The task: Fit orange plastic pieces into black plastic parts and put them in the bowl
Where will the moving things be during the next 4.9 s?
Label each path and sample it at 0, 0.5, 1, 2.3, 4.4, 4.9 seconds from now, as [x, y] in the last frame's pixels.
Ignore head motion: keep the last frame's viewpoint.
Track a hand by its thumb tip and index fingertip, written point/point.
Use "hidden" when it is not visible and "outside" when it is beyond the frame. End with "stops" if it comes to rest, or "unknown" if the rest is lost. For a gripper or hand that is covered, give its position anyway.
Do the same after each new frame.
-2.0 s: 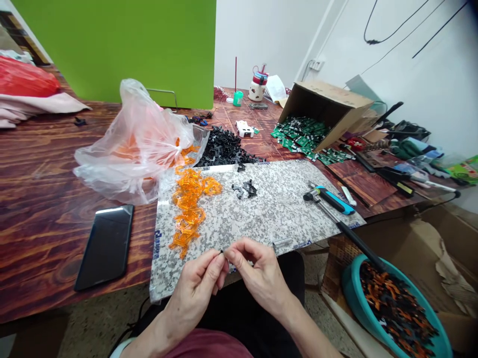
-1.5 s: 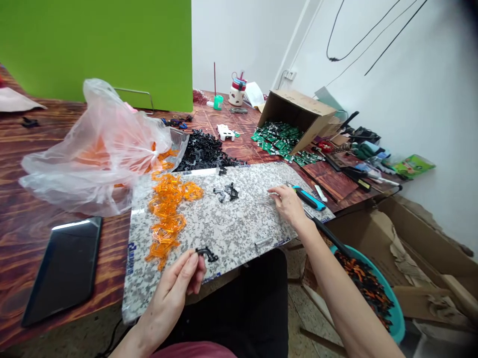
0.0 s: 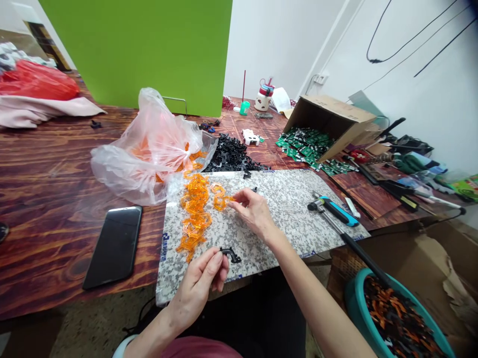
curved orange plastic piece: [221, 203] [242, 233] [245, 237] [235, 255] hidden hidden
left hand: [225, 254]/[228, 272] [224, 253]/[229, 268] [221, 249]/[227, 262] [232, 264]/[235, 278] unknown
right hand: [230, 203]/[232, 201] [241, 226]/[240, 233] [253, 235]/[253, 238] [245, 262]/[242, 261] [351, 285]/[348, 291] [383, 249]/[385, 242]

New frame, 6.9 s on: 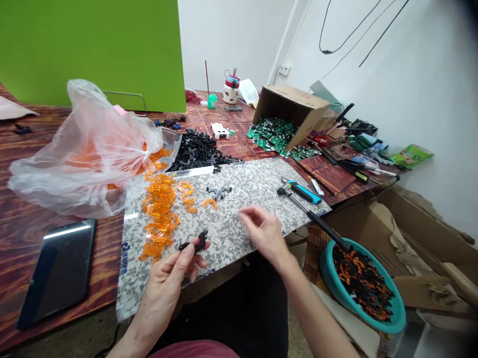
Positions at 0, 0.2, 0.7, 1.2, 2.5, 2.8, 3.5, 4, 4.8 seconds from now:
black plastic part: [196, 243] [198, 248] [202, 246] [205, 247] [205, 253] [204, 255] [208, 268] [208, 262] [203, 254]
small metal pin: hidden hidden hidden [208, 254] [203, 271] [207, 271] [214, 271] hidden hidden
left hand: [195, 248]/[205, 245] [199, 250]/[208, 253] [199, 248]/[210, 247] [200, 253]/[212, 267] [202, 259]/[205, 285] [199, 258]/[209, 267] [206, 276]/[205, 302] [204, 260]/[213, 270] [204, 256]/[217, 268]
right hand: [240, 217]/[238, 218] [268, 200]/[266, 199] [269, 201]/[269, 203] [222, 252]/[219, 257] [208, 274]/[203, 279] [209, 270]/[207, 275] [214, 278]/[216, 277] [217, 272]/[228, 262] [215, 261]/[208, 251]

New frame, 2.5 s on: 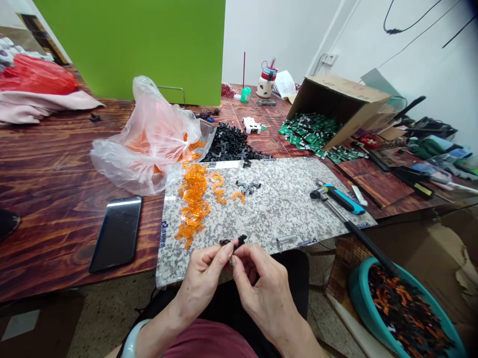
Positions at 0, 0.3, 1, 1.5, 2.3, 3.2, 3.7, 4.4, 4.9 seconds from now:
black plastic part: [235, 242] [233, 243] [236, 257] [236, 250] [233, 242] [229, 240] [229, 239] [235, 248] [236, 263]
small metal pin: [232, 258] [236, 258] [242, 260] hidden hidden hidden hidden hidden hidden
left hand: [232, 247]/[232, 271] [229, 245]/[237, 255] [234, 263]/[231, 287] [233, 248]/[240, 259] [234, 244]/[244, 257] [236, 242]/[245, 262] [237, 243]/[247, 263] [236, 251]/[229, 281] [237, 271]/[229, 299]
right hand: [236, 261]/[232, 266] [238, 258]/[236, 262] [241, 267]/[244, 266] [246, 262]/[256, 255] [245, 250]/[239, 240] [236, 258]/[230, 259] [237, 259]/[231, 260] [244, 258]/[245, 264] [241, 273]/[254, 272]

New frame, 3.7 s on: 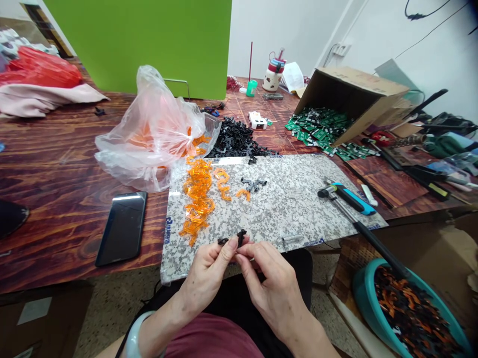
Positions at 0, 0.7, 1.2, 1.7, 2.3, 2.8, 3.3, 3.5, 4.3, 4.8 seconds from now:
black plastic part: [235, 238] [240, 246] [241, 262] [244, 261] [240, 255] [242, 256] [241, 249] [240, 250] [242, 249] [245, 250]
left hand: [242, 242]/[252, 263] [241, 250]/[234, 279] [242, 270]/[234, 297] [246, 263]/[239, 297] [243, 255]/[240, 283] [242, 256]/[241, 293] [241, 253]/[236, 289] [242, 255]/[238, 291] [243, 256]/[244, 288] [241, 253]/[242, 277]
right hand: [243, 258]/[236, 259] [250, 257]/[250, 263] [246, 272]/[260, 272] [251, 281]/[262, 265] [248, 267]/[247, 258] [250, 262]/[246, 261] [245, 252]/[245, 263] [246, 251]/[245, 268] [247, 253]/[246, 257] [249, 251]/[247, 260]

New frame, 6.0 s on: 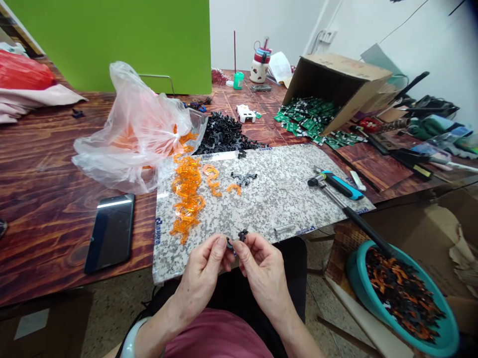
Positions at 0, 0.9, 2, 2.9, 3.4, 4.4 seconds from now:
left hand: [227, 239]/[232, 258] [230, 238]/[231, 269] [227, 239]/[227, 267] [230, 240]/[229, 262] [229, 241]/[224, 268] [234, 247]/[235, 271]
right hand: [235, 241]/[237, 257] [238, 242]/[238, 243] [239, 247]/[237, 249] [235, 254]/[226, 258] [239, 253]/[231, 257] [247, 250]/[244, 253]

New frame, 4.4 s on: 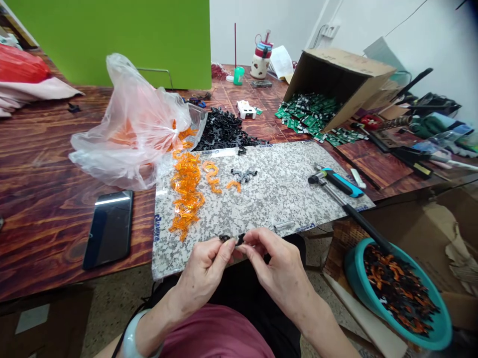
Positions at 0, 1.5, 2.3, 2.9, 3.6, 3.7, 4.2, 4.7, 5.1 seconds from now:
black plastic part: [233, 239] [230, 247] [232, 240] [227, 237] [224, 226] [225, 226] [225, 224] [228, 227] [229, 227]
curved orange plastic piece: [234, 185] [234, 185] [234, 185] [234, 185] [252, 200] [254, 205] [246, 217] [232, 230] [228, 230]
left hand: [233, 243]/[234, 267] [228, 246]/[230, 270] [229, 245]/[235, 261] [228, 242]/[230, 264] [218, 229]/[226, 243] [219, 230]/[227, 244] [223, 229]/[229, 238] [220, 232]/[233, 243] [229, 240]/[235, 252]
right hand: [246, 247]/[243, 249] [242, 257]/[239, 255] [240, 236]/[239, 234] [234, 233]/[234, 247] [256, 199]/[258, 204] [258, 209]/[257, 215] [254, 209]/[250, 210] [246, 228]/[244, 228] [241, 233]/[235, 233]

